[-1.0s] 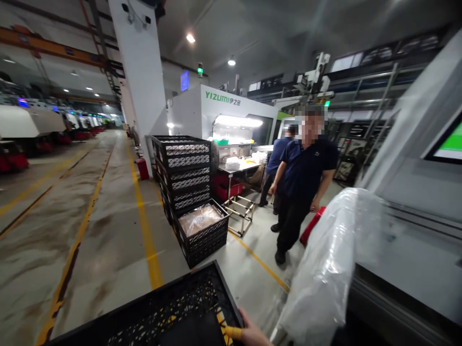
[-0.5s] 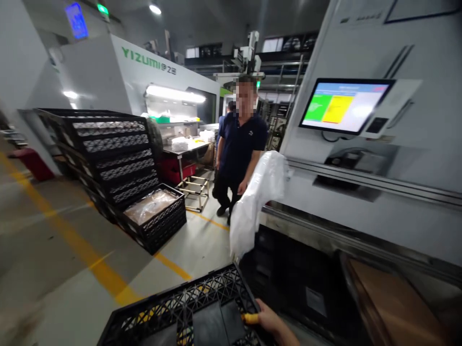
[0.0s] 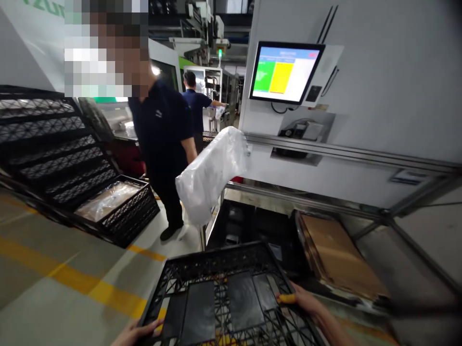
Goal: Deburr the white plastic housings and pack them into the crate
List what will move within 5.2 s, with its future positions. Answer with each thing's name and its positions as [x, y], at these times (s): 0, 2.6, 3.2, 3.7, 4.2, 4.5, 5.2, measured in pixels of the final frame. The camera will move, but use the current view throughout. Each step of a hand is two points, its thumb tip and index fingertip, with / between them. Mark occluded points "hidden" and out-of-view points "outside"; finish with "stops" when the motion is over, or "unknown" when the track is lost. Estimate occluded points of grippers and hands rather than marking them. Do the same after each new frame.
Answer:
black plastic lattice crate: [220, 306] [108, 186] [146, 161] stops
large clear plastic bag: [212, 173] [212, 173] [212, 173] [212, 173] [202, 165] [196, 172] [196, 160]
right hand: [280, 297]/[276, 287] [129, 154]/[132, 152] [178, 195]/[182, 195] [181, 217]/[184, 219] [173, 186]/[181, 189] [187, 168]/[188, 174] [158, 155]/[165, 153]

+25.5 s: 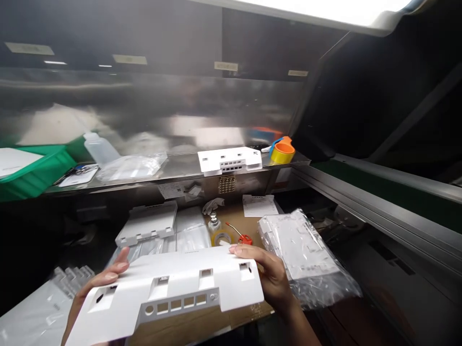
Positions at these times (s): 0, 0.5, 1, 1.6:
white plastic router housing: [170, 288] [178, 301] [187, 308] [166, 322]
left hand: outside/[113, 280] outside/[105, 309] outside/[86, 345] outside/[104, 288]
right hand: [244, 266]/[238, 255] [235, 268]/[227, 257] [237, 274]/[228, 262] [237, 274]/[227, 259]

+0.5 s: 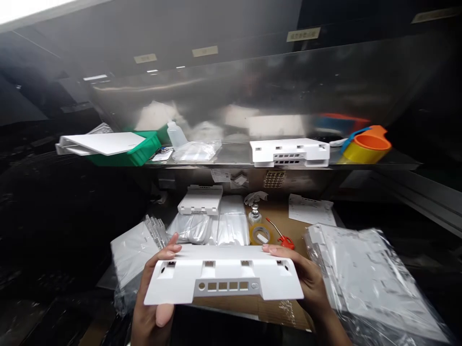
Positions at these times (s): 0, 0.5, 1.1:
white plastic router housing: [224, 274] [230, 283] [210, 284]
left hand: [159, 309]/[174, 255] [154, 329]/[163, 274] [128, 270]/[172, 239]

